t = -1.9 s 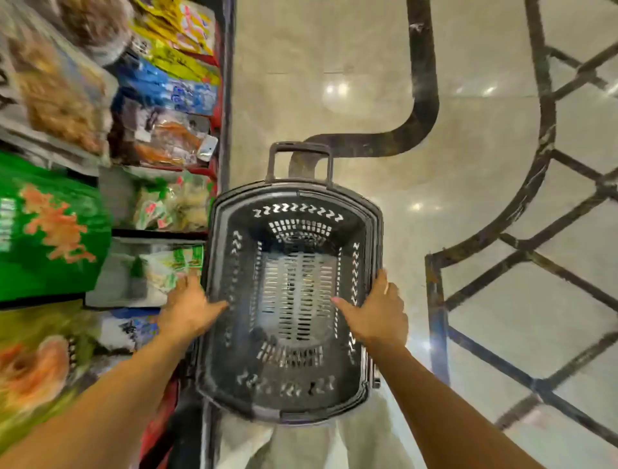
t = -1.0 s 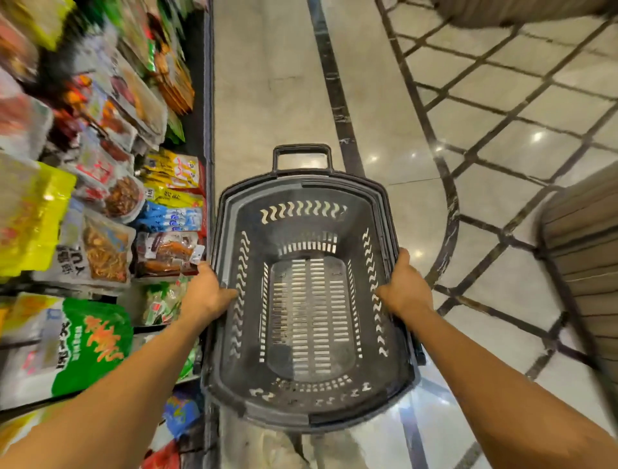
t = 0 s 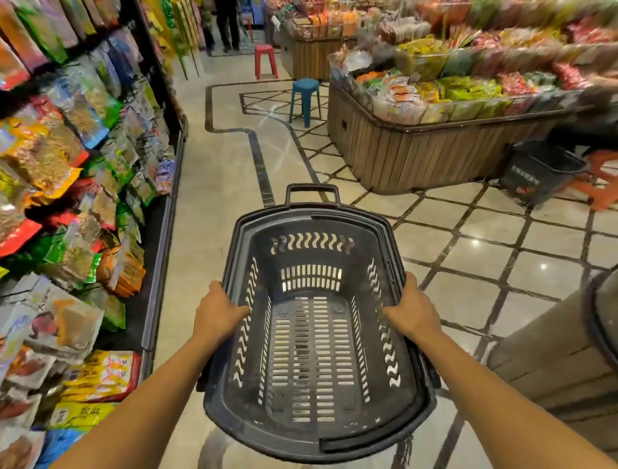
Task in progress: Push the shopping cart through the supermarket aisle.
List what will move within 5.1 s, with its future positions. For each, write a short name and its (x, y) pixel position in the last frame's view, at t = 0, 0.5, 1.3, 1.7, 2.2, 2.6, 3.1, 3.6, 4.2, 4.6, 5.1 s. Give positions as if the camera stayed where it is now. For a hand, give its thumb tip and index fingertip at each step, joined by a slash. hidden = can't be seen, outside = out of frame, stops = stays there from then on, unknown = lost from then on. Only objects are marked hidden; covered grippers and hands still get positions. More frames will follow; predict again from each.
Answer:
black plastic shopping basket: (315, 329) (329, 215) (317, 125) (311, 103) (309, 84) (305, 77) (303, 75) (307, 96) (309, 115) stops
left hand: (249, 307)/(226, 294) (286, 193)/(269, 184) (287, 109)/(275, 106) (286, 88)/(275, 85) (288, 71)/(280, 68) (286, 67)/(278, 66) (288, 66)/(281, 66) (294, 91)/(289, 89) (297, 111)/(293, 110) (297, 107)/(294, 109) (297, 48)/(292, 47)
right hand: (378, 304)/(401, 279) (372, 194)/(389, 180) (343, 105)/(354, 95) (335, 87)/(344, 80) (330, 72)/(338, 65) (321, 66)/(330, 60) (319, 67)/(327, 63) (321, 91)/(326, 91) (324, 110)/(329, 109) (322, 106)/(326, 106) (302, 49)/(305, 47)

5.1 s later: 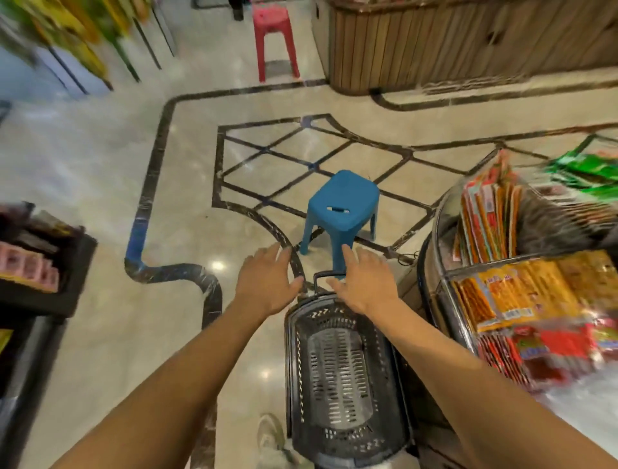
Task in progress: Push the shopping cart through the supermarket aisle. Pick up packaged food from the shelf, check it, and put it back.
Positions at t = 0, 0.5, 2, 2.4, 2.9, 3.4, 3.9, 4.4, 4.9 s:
left hand: (303, 275)/(287, 245) (189, 169)/(179, 126) (320, 45)/(339, 36) (374, 45)/(400, 48) (442, 104)/(482, 95) (511, 160)/(554, 154) (536, 174)/(581, 181) (534, 186)/(577, 188) (533, 205)/(569, 205)
right hand: (327, 274)/(346, 242) (217, 175)/(250, 130) (333, 60)/(372, 67) (378, 63)/(415, 68) (441, 115)/(483, 130) (499, 172)/(541, 199) (525, 181)/(568, 209) (496, 195)/(528, 220) (472, 199)/(504, 215)

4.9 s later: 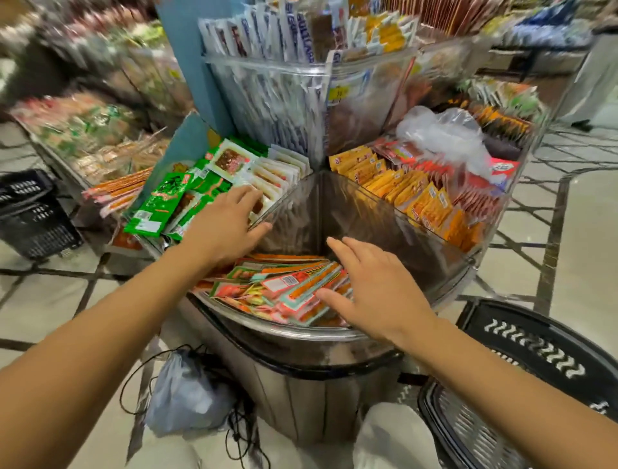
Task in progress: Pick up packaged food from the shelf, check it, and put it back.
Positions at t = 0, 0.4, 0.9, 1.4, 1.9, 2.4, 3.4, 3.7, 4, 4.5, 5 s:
long snack stick in green-edged wrapper: (311, 287) (311, 287) (304, 290) (346, 239) (346, 220) (336, 214) (327, 175) (347, 154) (336, 140) (362, 145) (296, 164)
left hand: (270, 224)/(260, 193) (268, 224)/(258, 192) (268, 222)/(260, 191) (297, 191)/(293, 174) (351, 214)/(349, 222) (340, 205)/(342, 213) (327, 210)/(324, 205) (336, 233)/(327, 224) (326, 216)/(321, 212) (311, 203)/(308, 195) (262, 166)/(260, 164)
right hand: (314, 287)/(328, 233) (302, 297)/(289, 271) (296, 293)/(297, 282) (340, 160)/(341, 161) (349, 118)/(341, 109) (351, 115)/(343, 97) (322, 186)/(320, 184) (337, 174)/(337, 166) (320, 188)/(321, 174) (333, 178)/(338, 180) (310, 165)/(314, 134)

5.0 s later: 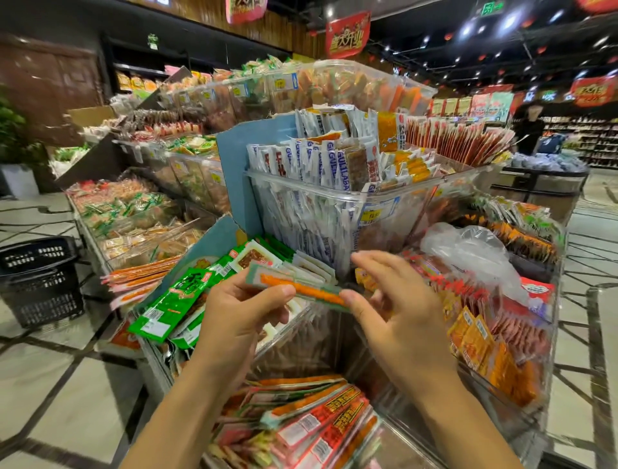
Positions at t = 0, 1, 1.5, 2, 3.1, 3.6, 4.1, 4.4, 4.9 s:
long snack stick in green-edged wrapper: (333, 297) (351, 336) (374, 333) (456, 349) (427, 420) stops
long snack stick in pink-edged wrapper: hidden hidden hidden hidden hidden hidden (315, 455) (351, 395) (379, 351)
left hand: (295, 294)/(291, 287) (358, 360)/(353, 362) (372, 353)/(368, 356) (402, 361)/(402, 359) (363, 342)/(366, 325) (292, 323)/(297, 308) (291, 322)/(298, 305) (292, 323)/(298, 304) (348, 352)/(363, 343)
right hand: (344, 291)/(351, 259) (364, 260)/(362, 258) (397, 242)/(399, 254) (471, 327)/(487, 335) (402, 385)/(409, 381) (306, 431)/(293, 414) (294, 421)/(295, 421) (349, 322)/(355, 318) (391, 260)/(387, 259)

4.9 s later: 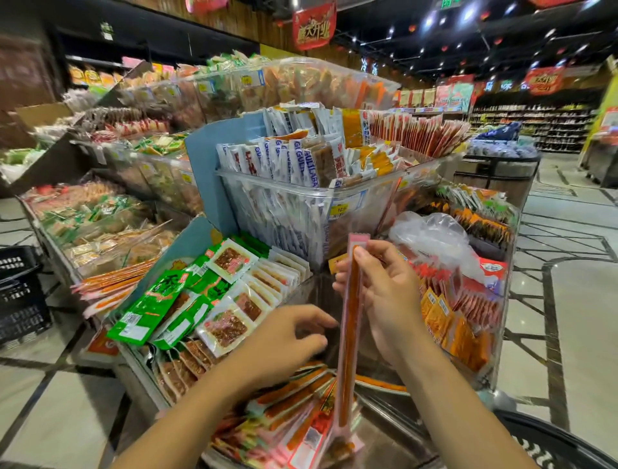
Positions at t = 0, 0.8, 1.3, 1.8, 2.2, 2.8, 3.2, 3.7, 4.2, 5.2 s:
long snack stick in pink-edged wrapper: (350, 334) (336, 330) (346, 293) (340, 274) (351, 262) (366, 236) (336, 284) (335, 296) (333, 304) (414, 350)
left hand: (323, 337)/(337, 328) (336, 336)/(343, 335) (338, 333)/(337, 322) (333, 327)/(332, 321) (336, 339)/(331, 332) (303, 308)/(306, 302) (287, 279)/(283, 277) (348, 339)/(349, 331) (333, 341)/(334, 337) (364, 360)/(362, 351)
right hand: (357, 250)/(354, 250) (343, 286)/(339, 280) (349, 285)/(345, 280) (335, 296)/(332, 293) (343, 289)/(340, 276) (320, 286)/(308, 264) (307, 286)/(309, 277) (333, 258)/(344, 262) (359, 226)/(360, 232) (444, 335)/(453, 340)

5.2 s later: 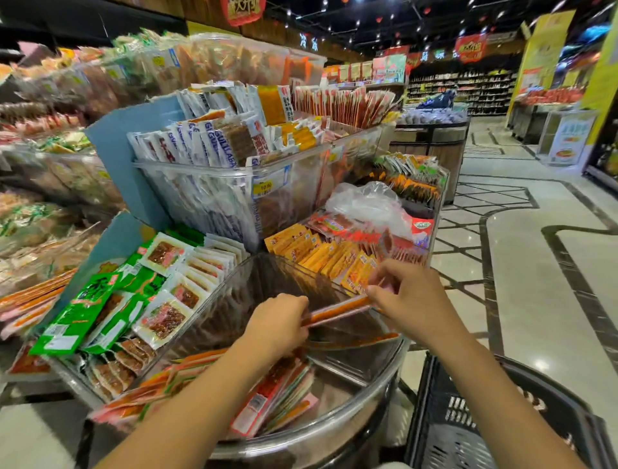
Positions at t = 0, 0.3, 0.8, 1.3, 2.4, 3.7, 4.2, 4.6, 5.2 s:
long snack stick in pink-edged wrapper: (348, 308) (358, 328) (347, 340) stops
long snack stick in pink-edged wrapper: (266, 396) (266, 396) (266, 396) (266, 396) (254, 403) (269, 303) (289, 295) (287, 298) (286, 292)
left hand: (306, 325)/(303, 317) (310, 336)/(307, 331) (301, 328)/(302, 322) (224, 305)/(227, 279) (222, 303)/(228, 278) (225, 298)/(229, 279) (286, 328)/(288, 329) (283, 330)/(285, 332) (278, 323)/(284, 321)
right hand: (365, 288)/(371, 291) (373, 312)/(385, 320) (368, 302)/(379, 305) (253, 353)/(245, 347) (257, 421)/(240, 395) (269, 280)/(266, 282) (286, 240)/(284, 240) (298, 200)/(293, 227) (280, 252)/(276, 257)

